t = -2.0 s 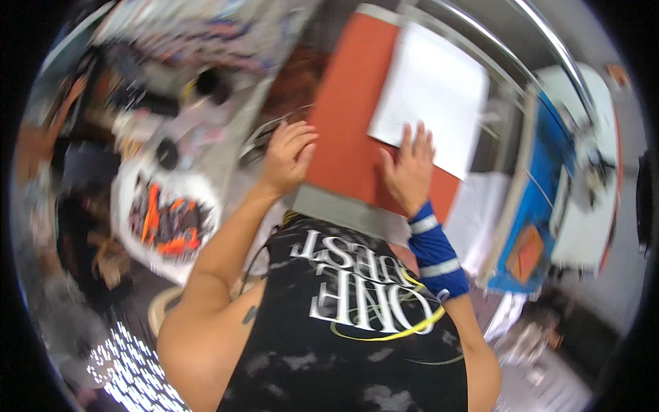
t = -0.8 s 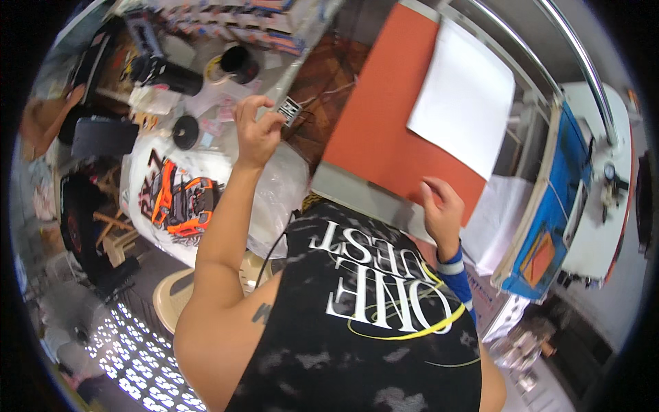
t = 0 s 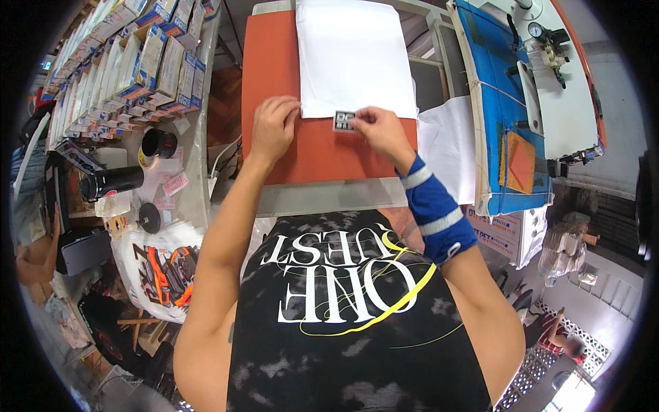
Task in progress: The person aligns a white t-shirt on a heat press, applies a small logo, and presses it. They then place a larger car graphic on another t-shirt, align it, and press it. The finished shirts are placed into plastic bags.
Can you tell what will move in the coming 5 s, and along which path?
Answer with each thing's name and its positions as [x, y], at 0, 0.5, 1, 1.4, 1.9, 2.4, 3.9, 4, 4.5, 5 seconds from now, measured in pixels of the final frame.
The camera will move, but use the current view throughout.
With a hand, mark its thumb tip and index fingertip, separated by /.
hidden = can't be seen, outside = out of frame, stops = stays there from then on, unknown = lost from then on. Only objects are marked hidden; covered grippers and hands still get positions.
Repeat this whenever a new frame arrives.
small black logo transfer: [345, 122] [326, 89] [324, 89] [325, 88] [330, 85] [328, 89] stops
left hand: [298, 111]/[300, 103] [301, 106]/[302, 98] [291, 105]/[305, 99] [303, 102]/[312, 95] [278, 105]/[281, 97] [285, 109]/[301, 92] [288, 100]/[317, 94] stops
right hand: [352, 122]/[354, 120] [336, 133]/[346, 109] [332, 96]/[331, 87] [329, 93]/[329, 87] [335, 89]/[335, 84] stops

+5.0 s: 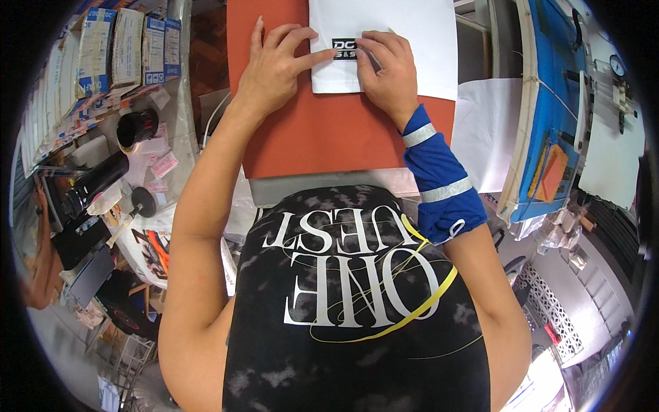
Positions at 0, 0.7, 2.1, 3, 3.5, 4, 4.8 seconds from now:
heat press head with blue platen: [577, 111] [577, 111] [577, 111] [577, 111] [577, 111] [578, 102] [563, 92]
right hand: [359, 53]/[358, 43] [358, 54]/[359, 47] [588, 187]/[587, 190] [369, 106]/[378, 86] [588, 204]/[592, 203] [589, 190]/[587, 191] [572, 170]/[572, 166]

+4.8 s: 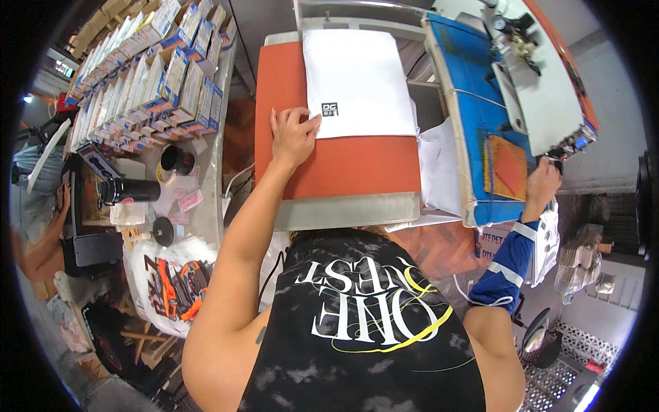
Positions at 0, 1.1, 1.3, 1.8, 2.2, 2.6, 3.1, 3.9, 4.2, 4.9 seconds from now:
heat press head with blue platen: [510, 103] [352, 73] [353, 86] [338, 87] stops
white t-shirt with RX-7 car print: [440, 167] [440, 167] [440, 167] [454, 144] [445, 141] [459, 278] [422, 335] [488, 396] outside [478, 399]
left hand: [317, 127]/[319, 120] [214, 237]/[209, 228] [267, 267]/[265, 264] [318, 296]/[316, 296] [369, 282]/[364, 279] [436, 275]/[427, 272] [434, 354]/[429, 356] [546, 392]/[543, 395] unknown
right hand: [542, 161]/[542, 161] [343, 152]/[406, 95] [349, 159]/[395, 113] [487, 108]/[497, 109] [477, 102]/[479, 100] [507, 302]/[497, 310] [448, 327]/[443, 323] outside unknown

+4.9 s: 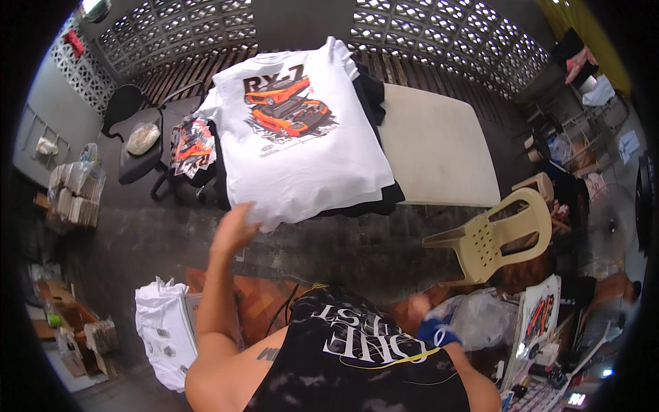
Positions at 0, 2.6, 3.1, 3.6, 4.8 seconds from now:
left hand: [262, 225]/[254, 202] [452, 347]/[451, 345] [454, 326]/[452, 325] [448, 339]/[448, 336] [456, 329]/[453, 329]

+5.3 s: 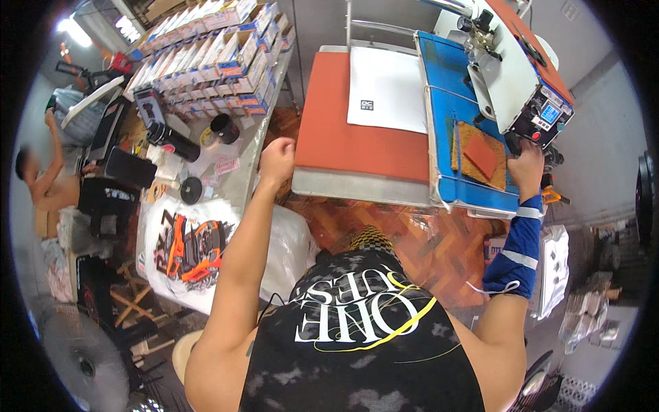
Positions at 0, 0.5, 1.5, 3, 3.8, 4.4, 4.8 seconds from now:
white VeilSide Mazda t-shirt: [387, 89] [395, 79] [355, 123] [351, 94] stops
heat press head with blue platen: [489, 103] [514, 102] stops
left hand: [290, 146]/[290, 146] [368, 91]/[363, 94] [286, 207]/[284, 202] unknown
right hand: [513, 153]/[518, 139] [497, 140]/[519, 136] [418, 218]/[414, 213] [359, 103]/[356, 96] stops

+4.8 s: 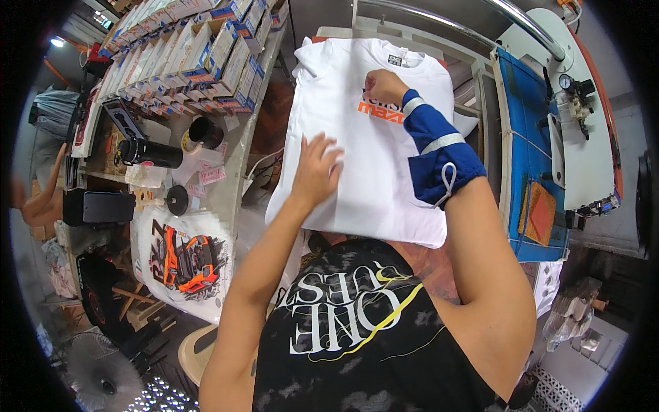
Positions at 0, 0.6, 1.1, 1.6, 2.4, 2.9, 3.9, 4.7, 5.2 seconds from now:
white VeilSide Mazda t-shirt: [366, 144] [366, 144] [366, 144] [366, 144] [345, 143] [335, 260] [364, 314] [353, 220] [383, 208]
clear transfer backing film: [383, 103] [392, 111] [444, 218] [299, 244] hidden hidden hidden hidden hidden
left hand: [338, 165]/[342, 149] [338, 132]/[338, 111] [396, 132]/[392, 101] [297, 250]/[300, 234] [274, 265]/[274, 261] [329, 170]/[330, 144] [287, 262]/[286, 251] [261, 189]/[250, 181] [251, 158]/[243, 165]
right hand: [366, 97]/[368, 91] [402, 112]/[405, 110] [463, 231]/[466, 226] [313, 217]/[310, 202] [331, 51]/[331, 49] [420, 310]/[405, 293] [446, 273]/[452, 268] [497, 230]/[499, 228] [526, 198]/[521, 191]

